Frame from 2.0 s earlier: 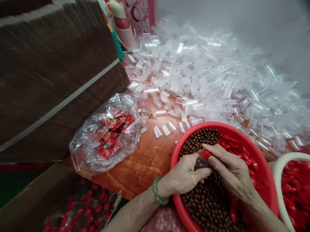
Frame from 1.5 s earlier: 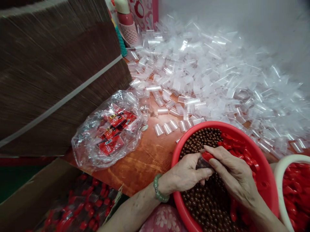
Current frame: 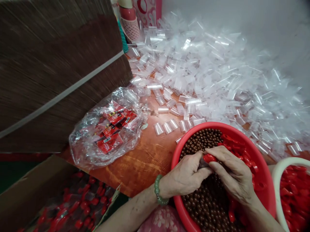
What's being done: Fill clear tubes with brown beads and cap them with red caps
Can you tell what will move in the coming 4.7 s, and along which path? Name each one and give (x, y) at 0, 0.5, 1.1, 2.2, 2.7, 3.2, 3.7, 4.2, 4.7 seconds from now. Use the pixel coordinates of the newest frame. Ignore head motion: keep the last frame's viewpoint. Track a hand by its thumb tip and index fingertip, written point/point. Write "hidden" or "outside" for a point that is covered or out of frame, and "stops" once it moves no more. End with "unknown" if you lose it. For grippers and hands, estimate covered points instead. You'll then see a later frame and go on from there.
clear tube of brown beads: (203, 164) (204, 164) (203, 164) (194, 182) (190, 201) hidden hidden hidden hidden
red cap: (209, 158) (210, 159) (207, 157) (196, 168) (194, 187) hidden hidden hidden hidden
left hand: (215, 170)/(218, 161) (215, 171)/(215, 170) (224, 171)/(212, 174) (195, 156)/(202, 185) (192, 180)/(196, 201) (44, 208)/(40, 210) (160, 132)/(175, 126) (166, 132)/(173, 130) (177, 139)/(174, 136)
right hand: (211, 165)/(206, 152) (213, 164)/(206, 153) (199, 170)/(206, 147) (191, 183)/(196, 160) (193, 194)/(190, 176) (195, 173)/(191, 161) (199, 162)/(195, 154) (205, 156)/(202, 150) (206, 157)/(203, 151)

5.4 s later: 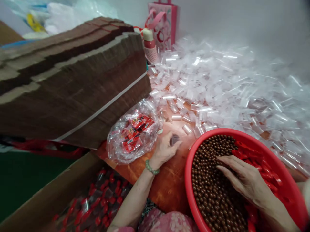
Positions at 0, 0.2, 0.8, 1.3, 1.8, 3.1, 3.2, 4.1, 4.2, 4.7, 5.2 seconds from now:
clear plastic tube: (174, 139) (182, 157) (181, 133) (215, 161) (225, 173) (231, 162) (232, 161) (217, 164) (224, 162) (238, 164) (230, 161)
clear plastic tube: hidden hidden hidden (209, 156) (218, 162) (220, 163) (221, 164) (207, 150) (209, 150) hidden hidden
left hand: (180, 144)/(179, 142) (188, 163)/(187, 158) (191, 134)/(188, 133) (217, 162)/(223, 162) (226, 169)/(233, 168) (218, 169)/(224, 147) (220, 170)/(224, 146) (212, 152)/(209, 137) (213, 153)/(212, 139) (240, 174)/(236, 150) (240, 174)/(238, 161)
right hand: (221, 168)/(216, 160) (216, 167)/(211, 159) (220, 164)/(215, 156) (223, 165)/(212, 160) (232, 179)/(220, 169) (233, 173)/(224, 155) (231, 170)/(223, 154) (215, 171)/(209, 160) (221, 172)/(215, 157) (245, 176)/(226, 159) (233, 170)/(221, 154)

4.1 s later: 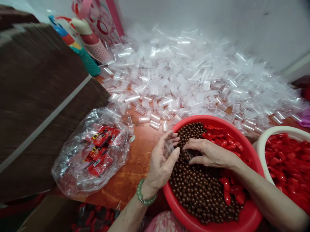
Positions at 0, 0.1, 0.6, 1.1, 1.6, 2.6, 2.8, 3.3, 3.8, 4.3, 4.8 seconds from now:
clear plastic tube: (190, 154) (193, 152) (201, 152) (194, 152) (193, 151) (193, 152) (191, 151) (191, 152) (191, 152) (185, 150) (188, 154)
clear plastic tube: (169, 149) (172, 148) hidden hidden hidden hidden hidden hidden hidden (196, 150) (199, 148)
left hand: (178, 148)/(174, 133) (180, 148)/(177, 134) (205, 160)/(201, 137) (202, 162)/(203, 147) (201, 166)/(200, 145) (201, 158)/(199, 154) (200, 156)/(197, 153) (200, 158)/(197, 154) (199, 158)/(197, 155) (197, 156)/(197, 152) (196, 156)/(197, 154)
right hand: (189, 162)/(183, 154) (192, 162)/(186, 150) (207, 163)/(191, 150) (199, 158)/(188, 145) (198, 155)/(190, 143) (193, 160)/(201, 151) (195, 156)/(204, 148) (194, 157)/(195, 151) (194, 160)/(202, 156) (214, 171)/(205, 157) (212, 142)/(209, 136)

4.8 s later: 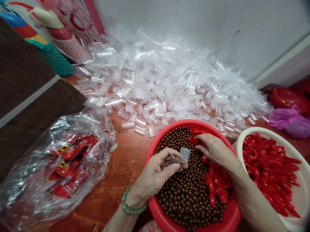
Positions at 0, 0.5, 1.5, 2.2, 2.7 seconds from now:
clear plastic tube: (174, 162) (171, 158) (170, 156) (171, 159) (173, 160)
clear plastic tube: (185, 155) (183, 157) hidden (180, 165) (181, 164)
red cap: (199, 137) (196, 140) (182, 155) (175, 151) (175, 152)
left hand: (182, 164)/(183, 161) (181, 161)/(180, 159) (178, 157)/(180, 151) (184, 163)/(189, 152) (180, 163)/(181, 161)
right hand: (198, 146)/(195, 140) (193, 139)/(193, 134) (182, 161)/(173, 150) (175, 156)/(177, 153) (178, 156)/(175, 152)

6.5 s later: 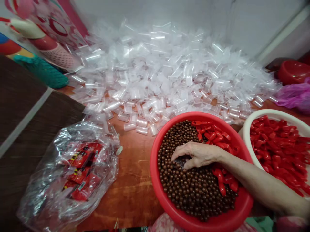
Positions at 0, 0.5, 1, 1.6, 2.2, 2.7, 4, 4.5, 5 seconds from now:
clear plastic tube: (181, 162) (183, 165) (178, 163) (172, 155) (177, 162) (175, 156) (180, 159) (182, 161) (177, 164)
red cap: hidden hidden hidden hidden hidden (200, 130) (178, 146) (179, 153) (181, 155)
right hand: (184, 171)/(172, 165) (190, 172)/(174, 161) (181, 167)/(174, 160) (192, 160)/(183, 142) (200, 139)/(198, 139) (204, 128)/(198, 126) (184, 154)/(176, 146) (184, 159)/(176, 155) (184, 163)/(175, 148)

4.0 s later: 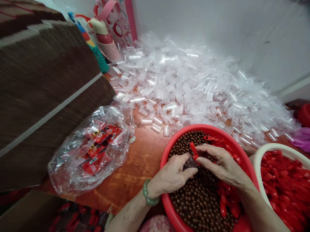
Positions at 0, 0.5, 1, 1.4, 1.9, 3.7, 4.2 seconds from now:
clear plastic tube: (191, 164) (191, 166) (189, 166) (183, 157) (186, 161) (184, 166) (139, 191)
red cap: (194, 151) (192, 158) (198, 158) (192, 153) (193, 154) (185, 156) (141, 180)
left hand: (196, 170)/(198, 169) (196, 173)/(194, 174) (202, 172)/(197, 176) (195, 158)/(194, 164) (200, 167)/(201, 163) (185, 145)/(187, 156) (139, 174)/(158, 169)
right hand: (198, 159)/(191, 150) (195, 164)/(188, 159) (200, 166)/(194, 150) (199, 158)/(190, 146) (195, 158)/(191, 147) (186, 171)/(184, 150) (181, 187)/(175, 164)

